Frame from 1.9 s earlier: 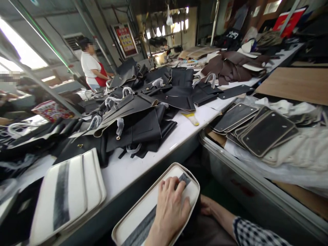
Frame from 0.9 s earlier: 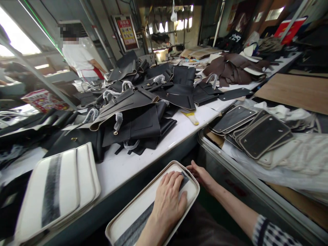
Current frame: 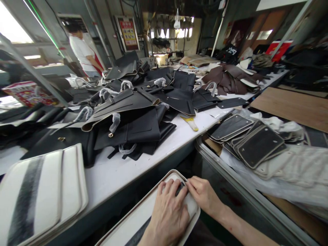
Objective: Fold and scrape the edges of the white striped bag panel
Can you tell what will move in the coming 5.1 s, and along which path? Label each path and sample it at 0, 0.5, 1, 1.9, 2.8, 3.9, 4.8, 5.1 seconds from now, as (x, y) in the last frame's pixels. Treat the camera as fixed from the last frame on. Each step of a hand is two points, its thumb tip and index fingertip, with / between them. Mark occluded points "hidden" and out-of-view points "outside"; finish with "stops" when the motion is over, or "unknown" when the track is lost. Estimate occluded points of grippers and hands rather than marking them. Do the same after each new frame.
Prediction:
white striped bag panel: (151, 217) (146, 223) (147, 223) (146, 225) (147, 223) (145, 228) (148, 226) (145, 234)
left hand: (183, 204)/(189, 190) (182, 204)/(185, 189) (185, 206)/(188, 191) (185, 207)/(184, 182) (185, 206)/(187, 186) (175, 211)/(180, 196) (147, 231)/(150, 215) (147, 228)/(152, 219)
right hand: (187, 180)/(188, 190) (188, 185)/(183, 188) (189, 187)/(182, 185) (190, 190)/(181, 184) (190, 194)/(182, 186) (180, 189)/(185, 181) (179, 185)/(174, 176) (170, 213)/(174, 218)

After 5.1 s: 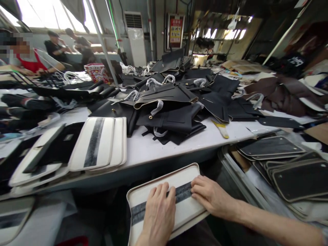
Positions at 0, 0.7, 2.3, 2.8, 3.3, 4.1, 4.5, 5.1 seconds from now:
white striped bag panel: (169, 201) (171, 200) (183, 185) (183, 184) (174, 197) (173, 200) (171, 203) (166, 206)
left hand: (171, 198)/(175, 194) (181, 201)/(185, 191) (186, 176)/(188, 176) (186, 177)/(189, 178) (189, 182)/(191, 178) (151, 184)/(152, 182) (148, 186)/(152, 186) (136, 195)/(141, 189)
right hand: (193, 195)/(195, 201) (208, 173)/(205, 174) unknown

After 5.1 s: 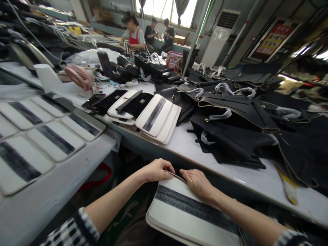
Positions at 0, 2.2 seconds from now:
right hand: (181, 171)/(182, 181) (193, 183)/(183, 175)

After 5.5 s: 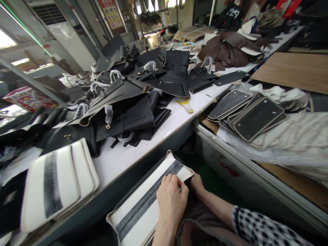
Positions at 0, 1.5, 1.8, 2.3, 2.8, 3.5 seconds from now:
left hand: (178, 183)/(180, 188) (170, 199)/(173, 203) (167, 206)/(170, 210) (150, 232)/(153, 235) (143, 245)/(146, 245) outside
right hand: (189, 173)/(188, 173) (187, 205)/(177, 196) (182, 209)/(172, 202) (175, 218)/(162, 215) (170, 225)/(157, 221) (156, 244)/(145, 238)

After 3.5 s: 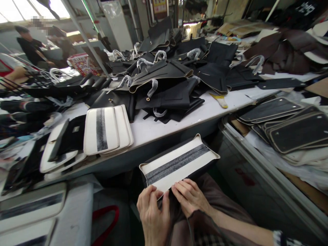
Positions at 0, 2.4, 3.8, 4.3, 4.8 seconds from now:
white striped bag panel: (177, 164) hidden (202, 137) (187, 159) (187, 159)
yellow scraper: (220, 100) (220, 100) (213, 142) (218, 148) (221, 153)
right hand: (180, 196)/(172, 188) (221, 102)/(224, 100) (230, 157)/(225, 152) unknown

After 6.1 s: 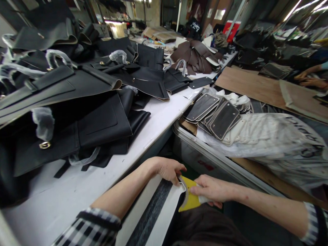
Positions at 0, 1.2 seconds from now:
white striped bag panel: (153, 210) (149, 217)
yellow scraper: (192, 195) (180, 204)
left hand: (177, 191)/(187, 171) (183, 184)/(184, 180)
right hand: (190, 189)/(203, 202) (176, 192)/(183, 212)

